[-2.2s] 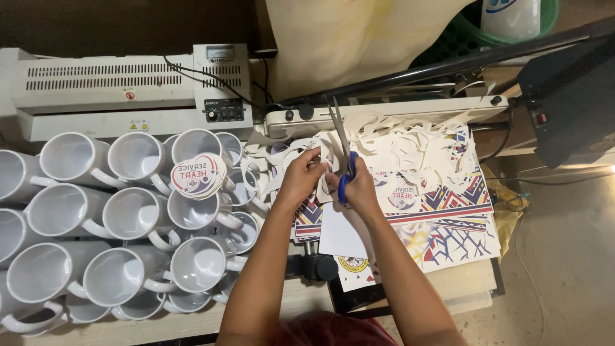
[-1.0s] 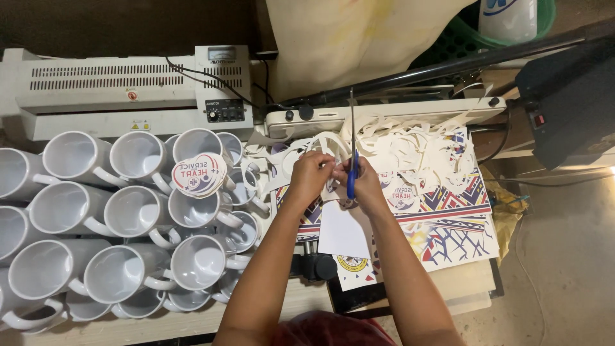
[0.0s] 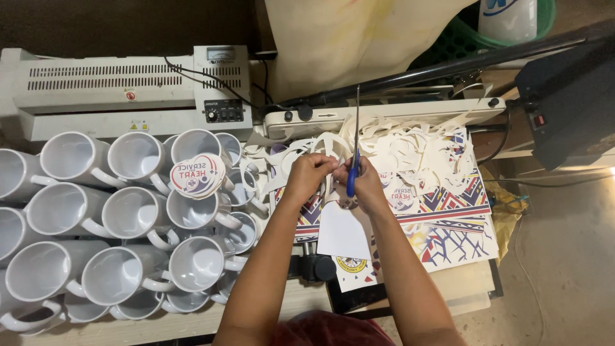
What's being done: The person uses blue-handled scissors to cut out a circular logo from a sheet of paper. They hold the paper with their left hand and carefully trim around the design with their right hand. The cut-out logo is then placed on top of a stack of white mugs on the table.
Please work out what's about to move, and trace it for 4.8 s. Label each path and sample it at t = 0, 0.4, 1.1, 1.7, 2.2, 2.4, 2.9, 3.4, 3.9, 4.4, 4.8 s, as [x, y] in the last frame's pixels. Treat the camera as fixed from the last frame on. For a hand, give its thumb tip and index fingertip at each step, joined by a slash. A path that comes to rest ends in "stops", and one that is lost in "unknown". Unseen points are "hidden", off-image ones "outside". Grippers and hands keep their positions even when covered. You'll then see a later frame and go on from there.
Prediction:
blue-handled scissors: [356, 154] [356, 157] [378, 150] [378, 160] [325, 193] [333, 177] [338, 180] [340, 186] [339, 180] [340, 179] [346, 176]
paper piece with heart logo: [330, 175] [334, 170] [328, 153] [295, 119] [287, 119] [302, 123] [318, 132] [315, 140] [328, 128] [327, 127] [335, 128]
paper piece with heart logo: hidden hidden hidden [359, 120] [349, 109] [368, 110] [372, 178] stops
left hand: [335, 165]/[335, 162] [333, 164]/[331, 160] [314, 163]/[315, 141] [283, 145]/[279, 125] [272, 141]/[270, 124] [291, 145]/[293, 129] [300, 148]/[301, 133] [304, 154]/[306, 143] [320, 148]/[324, 140] [318, 147]/[324, 141] [324, 150]/[327, 139]
right hand: [337, 172]/[346, 164] [340, 172]/[345, 163] [360, 165]/[362, 162] [359, 178]/[361, 172] [337, 235]/[312, 211] [344, 217]/[321, 202] [345, 210]/[329, 206] [341, 203]/[333, 212] [344, 213]/[323, 203] [338, 213]/[328, 208] [350, 208]/[330, 199]

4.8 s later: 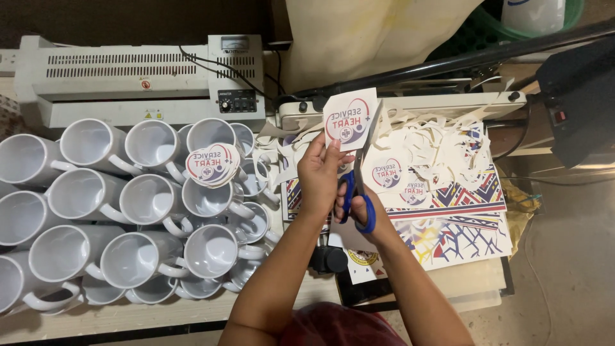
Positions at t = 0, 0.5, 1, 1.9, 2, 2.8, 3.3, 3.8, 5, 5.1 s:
blue-handled scissors: [357, 169] [362, 167] [372, 166] [385, 167] [386, 167] [388, 167] [378, 172] [369, 174] [373, 163] [374, 164]
paper piece with heart logo: [348, 121] [349, 124] [352, 131] [352, 140] [352, 139] [347, 146] [349, 149] [345, 155] [343, 134] [344, 131]
left hand: [336, 142]/[339, 131] [333, 141]/[338, 128] [335, 146]/[341, 131] [331, 138]/[341, 129] [331, 138]/[341, 129] [331, 129]/[335, 130] [335, 134]/[339, 136] [333, 139]/[335, 140] [344, 146]/[343, 141] [342, 143]/[345, 141]
right hand: [361, 202]/[340, 193] [359, 196]/[350, 191] [369, 197]/[362, 191] [393, 211]/[381, 194] [396, 210]/[381, 193] [405, 215]/[396, 195] [395, 216]/[378, 202] [383, 215]/[366, 203] [377, 204]/[371, 191] [379, 206]/[372, 192]

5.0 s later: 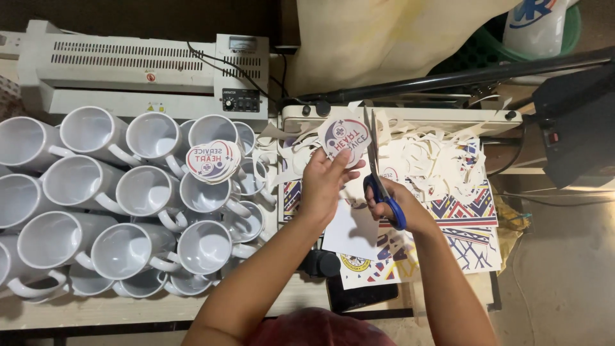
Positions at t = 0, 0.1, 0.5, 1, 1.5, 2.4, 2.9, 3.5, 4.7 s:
paper piece with heart logo: [346, 140] [347, 138] [351, 144] [345, 142] [348, 148] [348, 153] [345, 155] [344, 159] [346, 147]
left hand: [346, 152]/[345, 148] [344, 149]/[347, 147] [346, 154]/[350, 153] [334, 150]/[341, 150] [339, 155]/[345, 160] [337, 156]/[337, 163] [335, 145]/[337, 147] [342, 148]/[341, 147] [346, 152]/[348, 154]
right hand: [376, 211]/[370, 198] [378, 213]/[370, 199] [382, 213]/[371, 199] [372, 217]/[368, 203] [383, 221]/[366, 202] [386, 222]/[371, 204] [377, 224]/[376, 203] stops

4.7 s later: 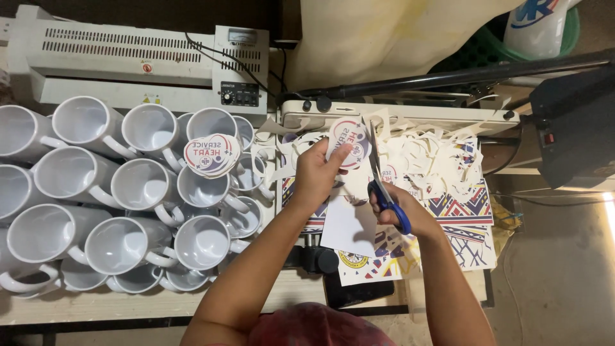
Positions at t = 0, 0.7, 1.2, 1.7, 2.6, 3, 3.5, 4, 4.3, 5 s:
blue-handled scissors: [376, 176] [375, 176] [373, 176] [365, 179] [354, 180] [348, 178] [376, 141] [259, 102] [243, 109] [303, 115]
paper piece with heart logo: [348, 142] [353, 147] [352, 149] [346, 148] [336, 150] [330, 149] [330, 172] [231, 140] [229, 143] [214, 141]
left hand: [348, 147]/[350, 150] [351, 148]/[352, 149] [350, 149]/[349, 152] [343, 148]/[340, 151] [330, 152]/[328, 154] [324, 151]/[321, 153] [318, 169]/[318, 164] [211, 136]/[202, 126] [205, 137]/[191, 122] [240, 144]/[235, 134]
right hand: [381, 220]/[373, 203] [380, 219]/[370, 204] [373, 214]/[369, 205] [374, 217]/[354, 205] [355, 220]/[344, 205] [339, 209]/[340, 202] [344, 166]/[353, 157] [240, 131]/[254, 128] [239, 128]/[248, 121] [284, 133]/[297, 132]

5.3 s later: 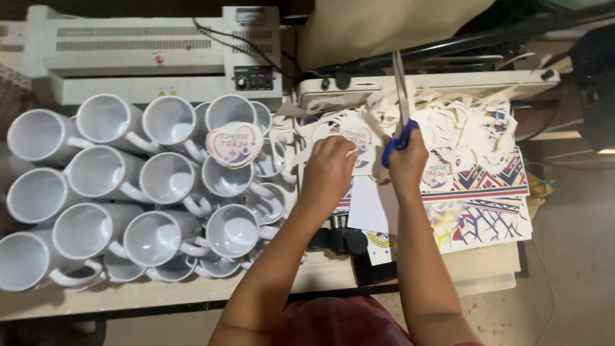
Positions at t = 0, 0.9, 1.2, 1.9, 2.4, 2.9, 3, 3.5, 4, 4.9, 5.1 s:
blue-handled scissors: [405, 122] [471, 136] [470, 129] [454, 111] [410, 131] [358, 163] [346, 168] [310, 167] [309, 167] [348, 161] [353, 160]
paper piece with heart logo: [405, 156] [412, 151] [415, 126] [407, 132] [376, 100] [314, 88] [297, 86] [285, 85] [293, 91] [338, 107] [341, 111]
left hand: [356, 155]/[351, 146] [395, 157]/[393, 133] [389, 119]/[385, 112] [380, 139]/[375, 135] [356, 122]/[357, 121] [303, 116]/[304, 115] [294, 116]/[295, 113] [278, 117]/[278, 111] [283, 122]/[286, 116] [324, 137]/[328, 133] [326, 138]/[326, 130]
right hand: [386, 135]/[402, 138] [446, 140]/[453, 143] [444, 136]/[451, 137] [425, 132]/[433, 127] [391, 155]/[393, 149] [366, 201]/[341, 184] [355, 205]/[331, 189] [313, 208]/[296, 187] [300, 204]/[298, 198] [353, 191]/[333, 183] [351, 190]/[336, 184]

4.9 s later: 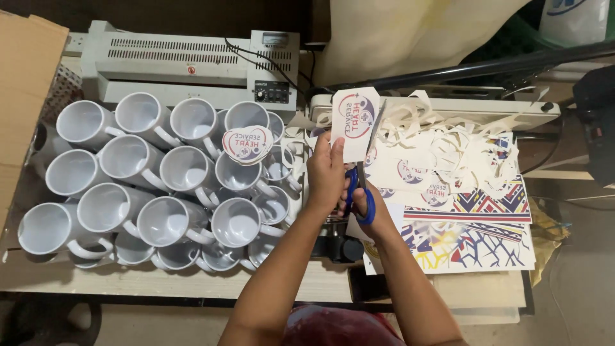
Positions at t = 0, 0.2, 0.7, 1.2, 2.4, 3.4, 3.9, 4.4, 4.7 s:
blue-handled scissors: [361, 165] [365, 165] [376, 158] [377, 159] [393, 160] [401, 158] [406, 157] [408, 153] [399, 155]
paper piece with heart logo: [356, 115] [357, 118] [366, 120] [361, 121] [364, 124] [372, 135] [372, 141] [379, 121] [376, 119]
left hand: [341, 142]/[345, 140] [342, 142]/[343, 137] [350, 142]/[350, 136] [344, 139]/[348, 131] [340, 134]/[345, 126] [345, 134]/[352, 131] [346, 136]/[352, 133] [314, 121]/[334, 118] [360, 135]/[368, 134]
right hand: [363, 192]/[345, 187] [362, 191]/[348, 188] [378, 185]/[362, 180] [369, 186]/[366, 184] [387, 191]/[391, 185] [401, 192]/[398, 183] [413, 195]/[408, 183] [405, 183]/[406, 177] [396, 184]/[394, 182]

